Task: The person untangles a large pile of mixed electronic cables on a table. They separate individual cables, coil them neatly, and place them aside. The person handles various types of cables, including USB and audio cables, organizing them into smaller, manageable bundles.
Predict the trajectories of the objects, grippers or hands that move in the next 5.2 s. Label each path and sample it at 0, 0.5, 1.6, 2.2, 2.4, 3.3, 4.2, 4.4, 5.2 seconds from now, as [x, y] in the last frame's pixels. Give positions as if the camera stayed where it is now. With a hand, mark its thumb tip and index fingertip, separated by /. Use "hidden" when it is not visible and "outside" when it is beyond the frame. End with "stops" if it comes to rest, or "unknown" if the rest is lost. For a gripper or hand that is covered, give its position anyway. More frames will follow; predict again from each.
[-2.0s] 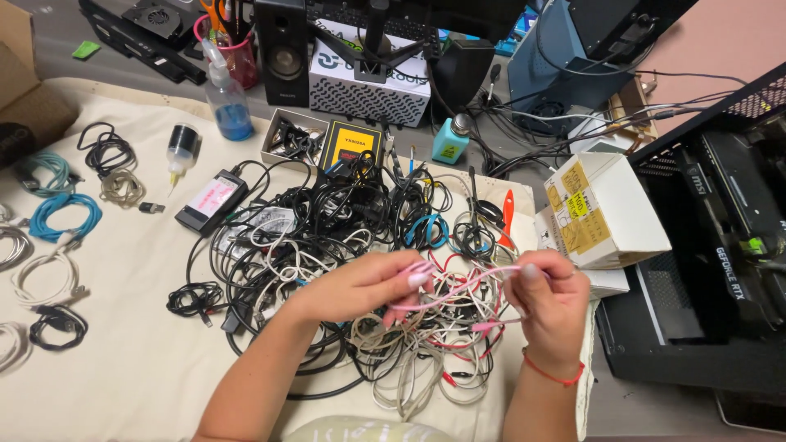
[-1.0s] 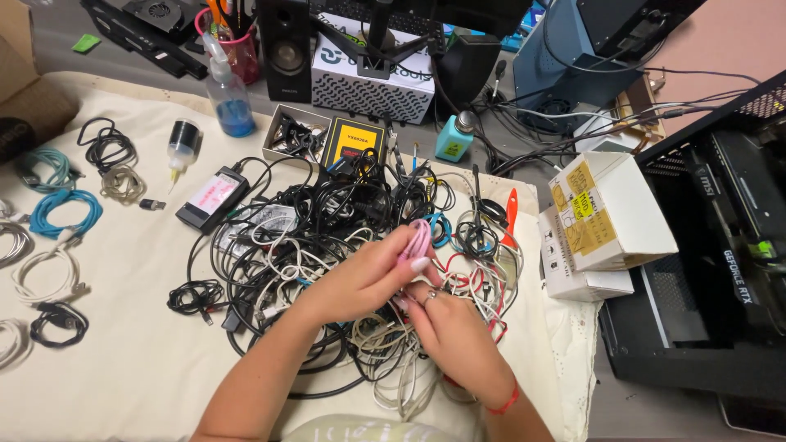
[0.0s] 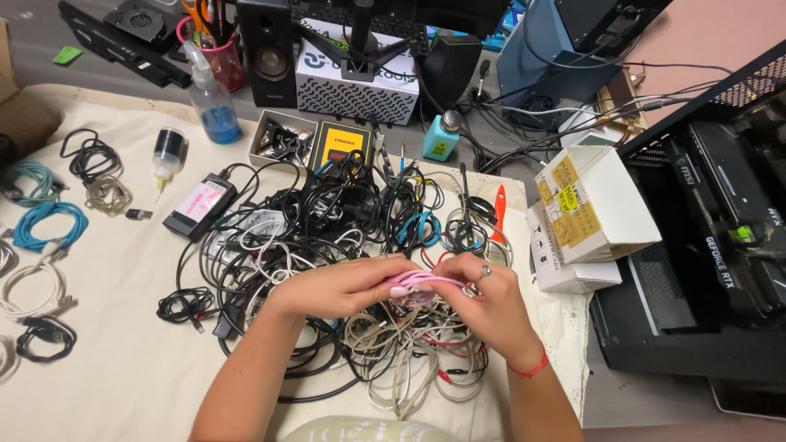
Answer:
pink USB cable: [418, 282] [424, 272] [407, 230] [415, 239] [414, 234] [378, 227] [423, 246] [423, 257] [364, 221]
left hand: [406, 286]/[424, 282] [412, 270]/[425, 255] [379, 220]/[401, 216] [397, 224]/[413, 228] [399, 228]/[412, 229] [351, 213]/[370, 214] [394, 228]/[414, 230] [403, 250]/[417, 218] [348, 213]/[352, 202]
right hand: [429, 280]/[443, 281] [441, 257]/[448, 261] [503, 243]/[499, 240] [432, 246]/[414, 252] [405, 269]/[404, 256] [467, 252]/[463, 244] [410, 267]/[400, 261] [407, 274]/[401, 273] [498, 318]/[486, 293]

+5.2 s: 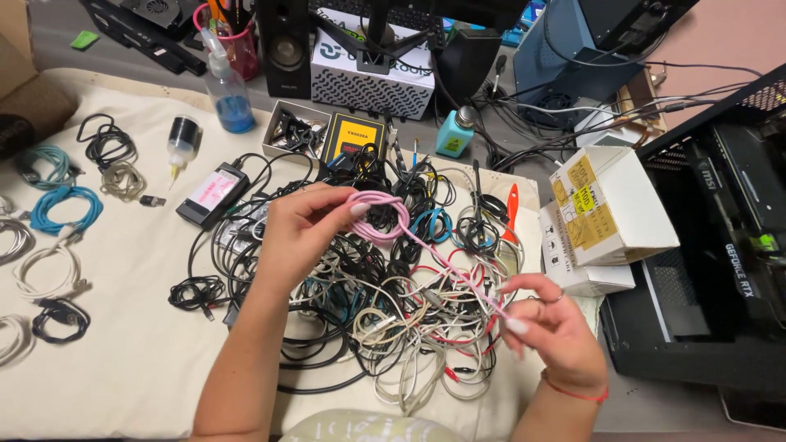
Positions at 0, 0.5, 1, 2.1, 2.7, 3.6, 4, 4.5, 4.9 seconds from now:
pink USB cable: [381, 217] [421, 213] [435, 224] [425, 234] [433, 235] [430, 244] [425, 249] [430, 278] [433, 267]
left hand: [365, 209]/[369, 198] [414, 234]/[412, 224] [431, 248]/[420, 236] [415, 238]/[415, 214] [419, 247]/[424, 227] [419, 243]/[426, 228] [419, 243]/[428, 219] [426, 269]/[434, 241] [424, 264]/[426, 236]
right hand: [513, 319]/[501, 294] [436, 237]/[432, 229] [496, 229]/[430, 224] [442, 262]/[446, 225] [518, 249]/[511, 237] [464, 239]/[455, 221] [452, 250]/[446, 229] [470, 241]/[472, 246] [466, 218]/[458, 222]

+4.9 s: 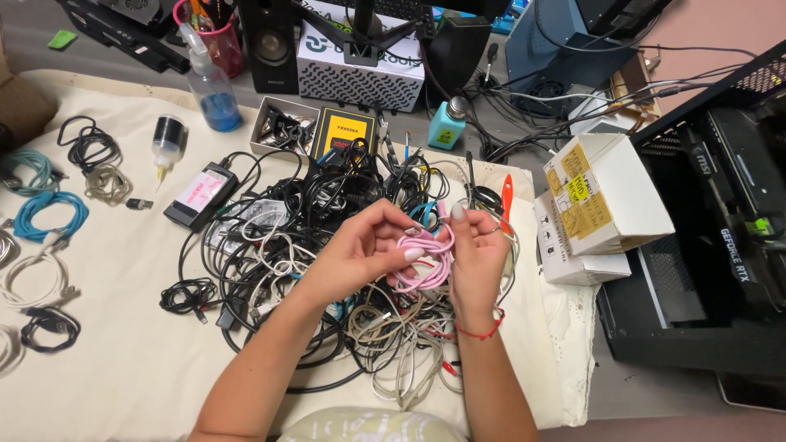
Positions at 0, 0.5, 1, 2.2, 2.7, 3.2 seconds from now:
pink USB cable: [424, 260] [417, 233] [415, 241] [426, 242] [403, 251] [307, 303]
left hand: [414, 258]/[416, 229] [408, 235]/[403, 211] [406, 239]/[404, 213] [418, 240]/[422, 214] [390, 245]/[397, 215] [290, 306]/[302, 289]
right hand: [457, 209]/[449, 214] [425, 247]/[437, 213] [432, 247]/[455, 237] [419, 261]/[453, 225] [432, 287]/[422, 251] [332, 320]/[332, 275]

